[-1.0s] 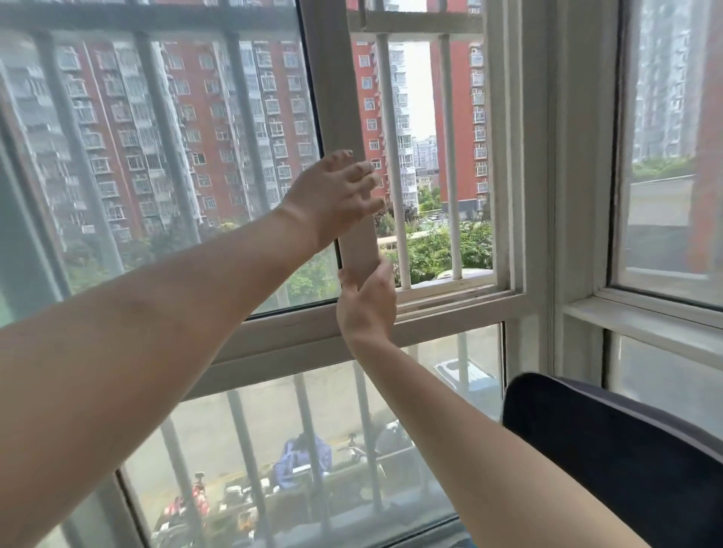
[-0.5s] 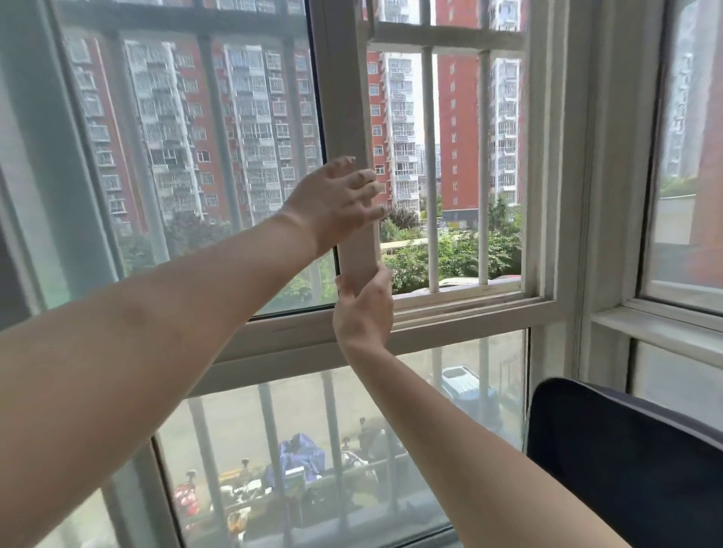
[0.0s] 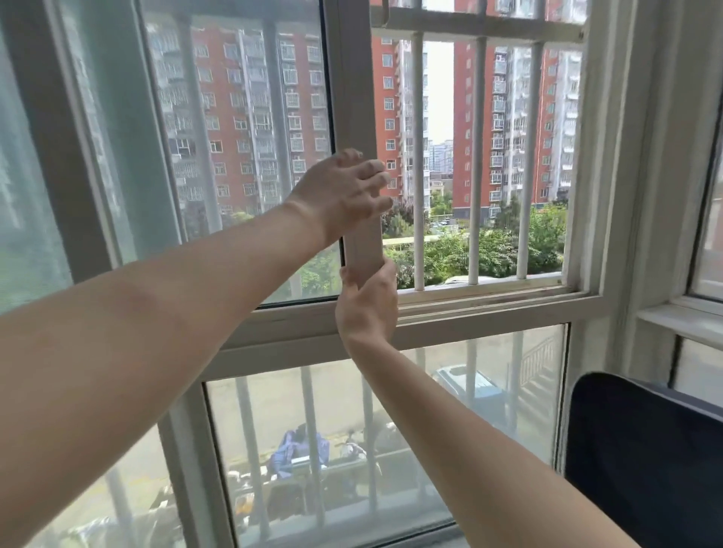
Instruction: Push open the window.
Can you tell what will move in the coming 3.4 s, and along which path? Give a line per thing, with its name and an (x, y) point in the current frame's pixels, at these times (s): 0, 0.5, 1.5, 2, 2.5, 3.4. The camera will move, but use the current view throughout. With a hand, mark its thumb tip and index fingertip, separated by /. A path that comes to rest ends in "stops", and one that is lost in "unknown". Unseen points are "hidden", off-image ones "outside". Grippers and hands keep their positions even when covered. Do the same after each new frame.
white-framed sliding glass window sash: (249, 153) (193, 157) (148, 143) (154, 147) (157, 149) (118, 135)
left hand: (349, 206)/(389, 194) (287, 209)/(327, 196) (228, 213)/(268, 202) (230, 211)/(271, 204) (236, 211)/(274, 204) (150, 217)/(197, 208)
right hand: (346, 263)/(376, 256) (290, 270)/(324, 263) (232, 275)/(269, 266) (232, 275)/(272, 268) (229, 275)/(270, 268) (166, 292)/(204, 272)

